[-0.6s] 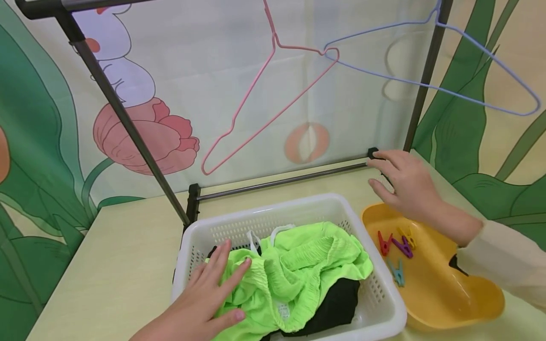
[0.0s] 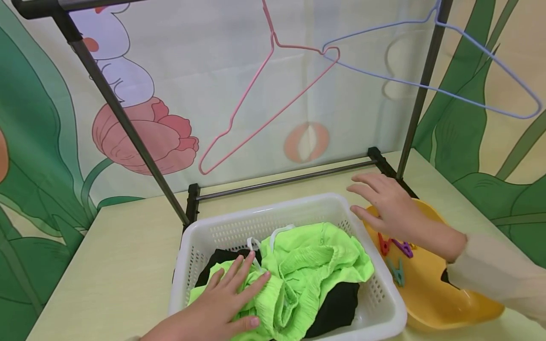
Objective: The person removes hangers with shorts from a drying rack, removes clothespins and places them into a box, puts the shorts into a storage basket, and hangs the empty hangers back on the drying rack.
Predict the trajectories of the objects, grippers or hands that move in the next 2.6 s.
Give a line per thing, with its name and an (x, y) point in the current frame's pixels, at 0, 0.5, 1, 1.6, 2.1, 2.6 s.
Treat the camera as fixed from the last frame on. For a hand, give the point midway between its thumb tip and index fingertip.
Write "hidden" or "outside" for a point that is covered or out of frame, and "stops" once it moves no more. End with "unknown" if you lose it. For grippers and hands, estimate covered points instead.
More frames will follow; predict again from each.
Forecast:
right hand: (334, 196) (322, 221) (318, 225) (330, 245) (329, 245) (329, 219)

